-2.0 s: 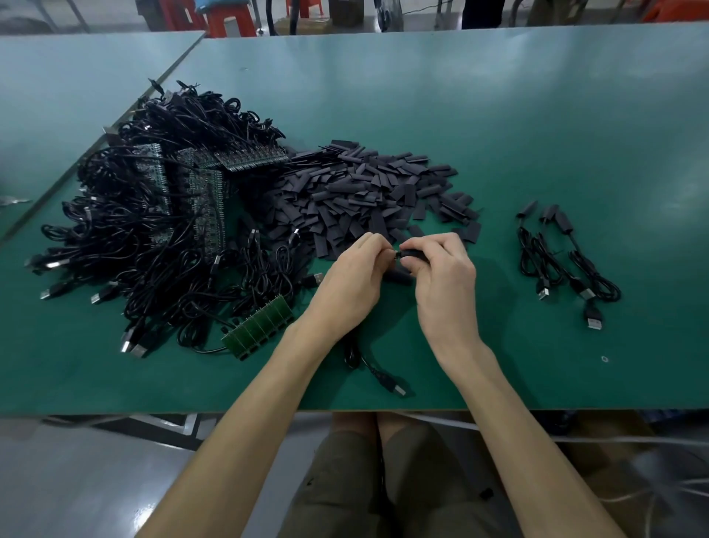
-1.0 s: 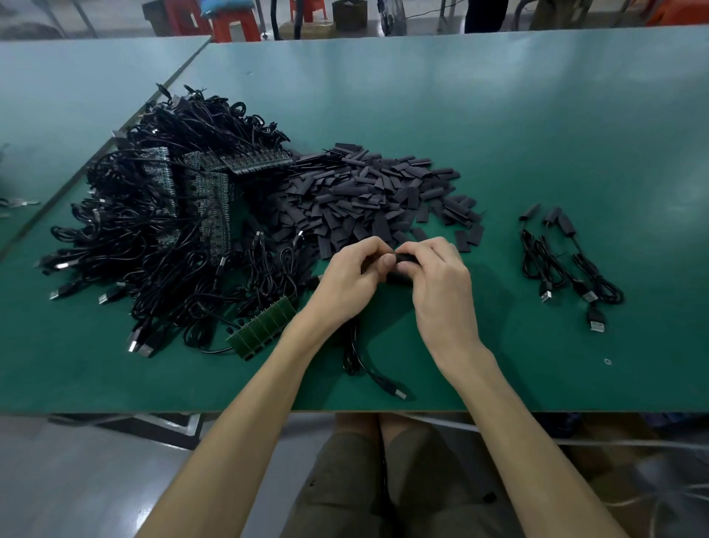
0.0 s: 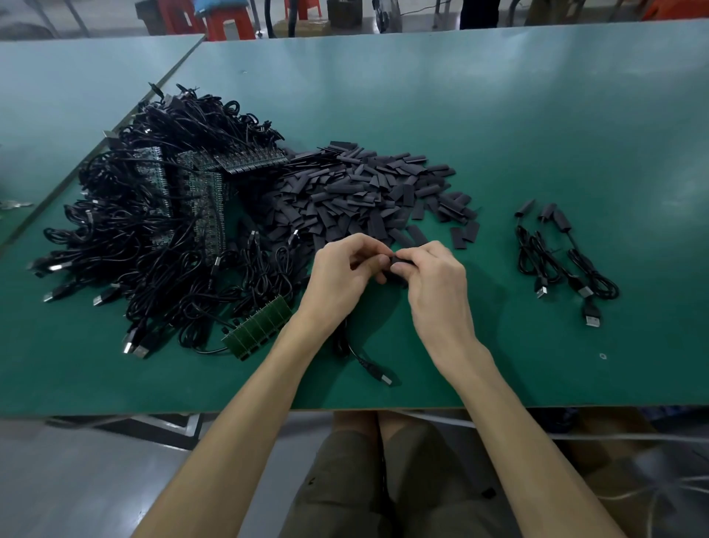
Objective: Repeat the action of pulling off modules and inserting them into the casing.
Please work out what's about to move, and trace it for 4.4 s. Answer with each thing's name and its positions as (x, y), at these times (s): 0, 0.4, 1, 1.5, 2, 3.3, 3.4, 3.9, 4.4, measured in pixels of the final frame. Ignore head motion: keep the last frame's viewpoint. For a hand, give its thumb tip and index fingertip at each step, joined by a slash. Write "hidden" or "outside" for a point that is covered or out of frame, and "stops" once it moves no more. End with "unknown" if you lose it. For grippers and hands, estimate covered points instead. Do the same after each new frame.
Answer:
dark gray casing sleeve: (403, 262) (403, 263) (405, 260) (407, 257) (408, 261) (417, 259) (419, 257) (421, 247) (423, 249)
left hand: (381, 261)/(386, 257) (383, 260)/(386, 259) (383, 245)/(383, 255) (380, 247)/(385, 253) (385, 255)/(387, 262) (390, 263)/(393, 260) (390, 262)/(393, 258) (393, 257)/(395, 251) (396, 256)/(396, 257)
right hand: (401, 261)/(401, 250) (395, 264)/(395, 253) (396, 256)/(389, 269) (397, 259)/(402, 248) (404, 259)/(405, 250) (402, 256)/(403, 253) (401, 251)/(406, 248) (405, 248)/(414, 239) (406, 254)/(410, 246)

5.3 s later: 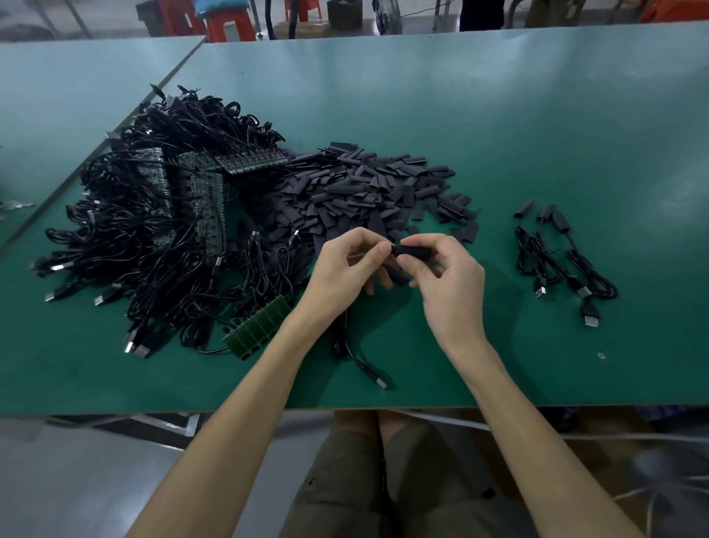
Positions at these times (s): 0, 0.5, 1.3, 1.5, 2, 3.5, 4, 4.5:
black USB cable with module: (340, 344) (336, 344) (341, 344) (338, 346) (334, 349) (533, 277) (541, 269) (550, 261)
dark gray casing sleeve: (413, 252) (412, 260) (405, 243) (404, 244) (401, 247) (503, 187) hidden hidden
left hand: (385, 246)/(386, 253) (387, 252)/(386, 261) (384, 245)/(381, 253) (382, 248)/(380, 255) (384, 252)/(380, 256) (505, 209)/(502, 214) unknown
right hand: (401, 257)/(404, 244) (399, 262)/(398, 252) (423, 251)/(422, 243) (422, 251)/(418, 246) (415, 251)/(415, 249) unknown

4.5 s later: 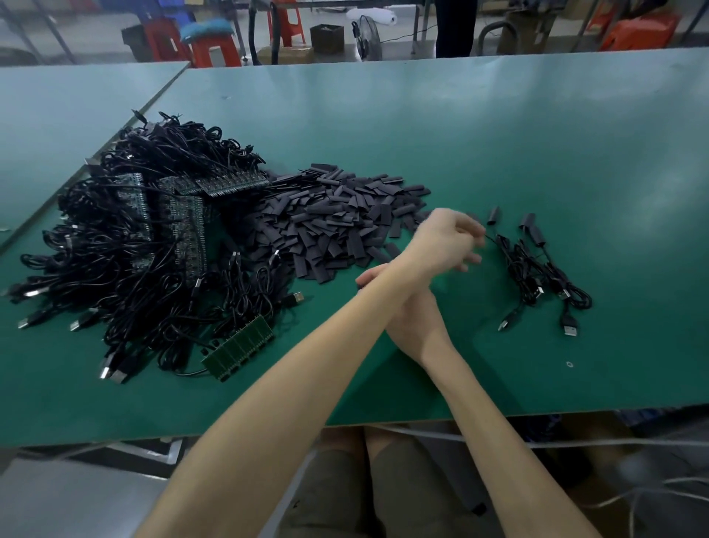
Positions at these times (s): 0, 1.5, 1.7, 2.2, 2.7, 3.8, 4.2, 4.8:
green circuit board strip with cables: (238, 347) (326, 322) (327, 325) (336, 323) (340, 311) (246, 339) stops
left hand: (455, 240)/(473, 237) (346, 302)/(337, 284) (345, 299)/(341, 286) (339, 294)/(340, 292) (336, 293)/(336, 291) (357, 278)/(352, 264) (370, 271)/(378, 254) (359, 276)/(367, 252)
right hand: (380, 302)/(374, 299) (346, 302)/(343, 287) (340, 307)/(346, 292) (342, 311)/(349, 299) (345, 310)/(352, 299) (390, 268)/(396, 255) (392, 269)/(398, 256) (398, 270)/(394, 253)

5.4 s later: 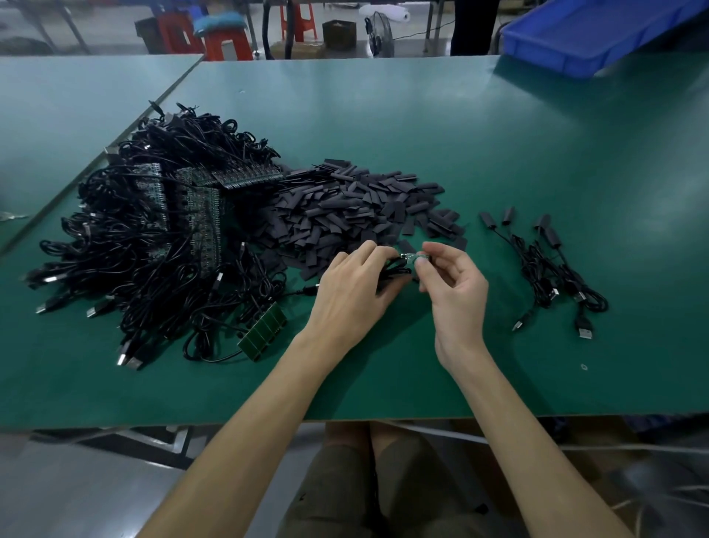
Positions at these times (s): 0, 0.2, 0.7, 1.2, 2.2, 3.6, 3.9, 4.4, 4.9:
black USB cable with module: (392, 267) (392, 270) (387, 259) (388, 264) (371, 256) (373, 251) (376, 254) (375, 257) (378, 265)
dark gray casing sleeve: hidden hidden hidden hidden (419, 273) (424, 264) (431, 264) (410, 257) (413, 265)
left hand: (402, 275)/(389, 254) (407, 278)/(390, 254) (397, 258)/(387, 245) (399, 266)/(396, 257) (382, 254)/(373, 253) (371, 250)/(367, 257) (373, 253)/(369, 258) (387, 254)/(382, 251) (395, 268)/(394, 261)
right hand: (420, 259)/(424, 247) (418, 257)/(421, 248) (420, 252)/(410, 253) (421, 251)/(408, 258) (414, 276)/(416, 262) (416, 262)/(416, 256) (421, 261)/(419, 256) (406, 266)/(410, 254) (404, 267)/(404, 257)

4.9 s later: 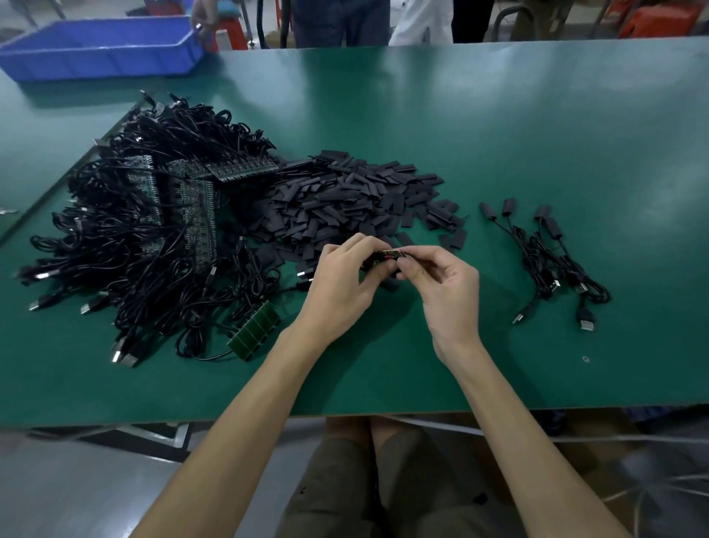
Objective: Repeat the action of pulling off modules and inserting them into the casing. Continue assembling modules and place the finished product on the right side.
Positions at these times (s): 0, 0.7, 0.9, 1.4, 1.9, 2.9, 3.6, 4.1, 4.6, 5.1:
black USB cable with module: (374, 258) (381, 258) (374, 254) (376, 254) (378, 253) (369, 270) (370, 272) (368, 269) (363, 263) (363, 266)
dark gray casing sleeve: (410, 258) (418, 269) (421, 266) (420, 271) (428, 268) (405, 272) (402, 273) (399, 270) (407, 268) (403, 273)
left hand: (392, 261)/(390, 254) (378, 258)/(384, 245) (375, 254)/(377, 243) (380, 254)/(376, 253) (377, 256)/(373, 253) (351, 271)/(362, 267) (349, 275)/(362, 273) (365, 267)/(368, 264) (366, 264)/(367, 254) (364, 266)/(367, 257)
right hand: (400, 260)/(400, 250) (403, 259)/(398, 246) (406, 257)/(404, 248) (393, 264)/(398, 263) (406, 258)/(408, 258) (390, 266)/(392, 262) (387, 268)/(391, 262) (387, 271)/(387, 268) (389, 269)/(389, 258) (386, 276)/(385, 264)

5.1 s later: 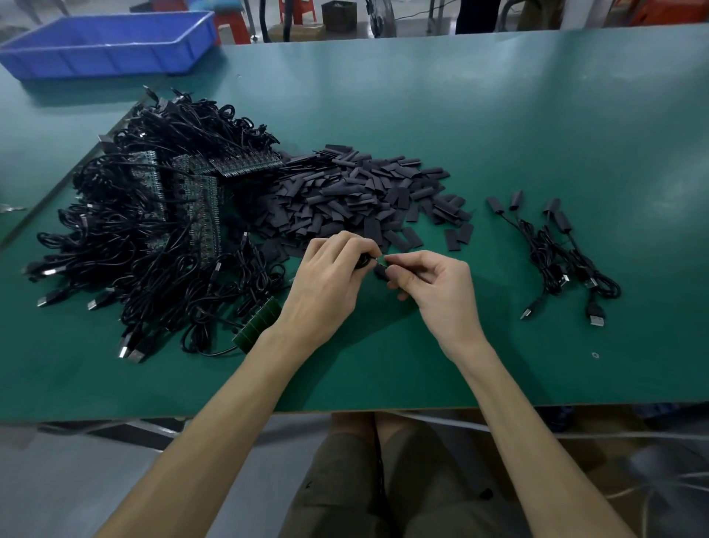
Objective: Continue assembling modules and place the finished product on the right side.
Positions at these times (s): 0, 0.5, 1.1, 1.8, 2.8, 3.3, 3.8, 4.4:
black USB cable with module: (364, 261) (364, 263) (368, 263) (366, 269) (368, 275) (371, 276) (371, 276) (380, 266)
left hand: (366, 260)/(369, 252) (367, 264)/(370, 256) (369, 260)/(370, 254) (372, 264)/(374, 259) (371, 267)/(372, 266) (372, 263)/(370, 268) (369, 265)/(369, 268) (383, 263)/(376, 265)
right hand: (388, 271)/(387, 258) (386, 271)/(384, 260) (387, 265)/(379, 270) (388, 274)/(389, 264) (383, 277)/(381, 267) (384, 270)/(391, 262) (383, 275)/(390, 267) (427, 244)/(404, 252)

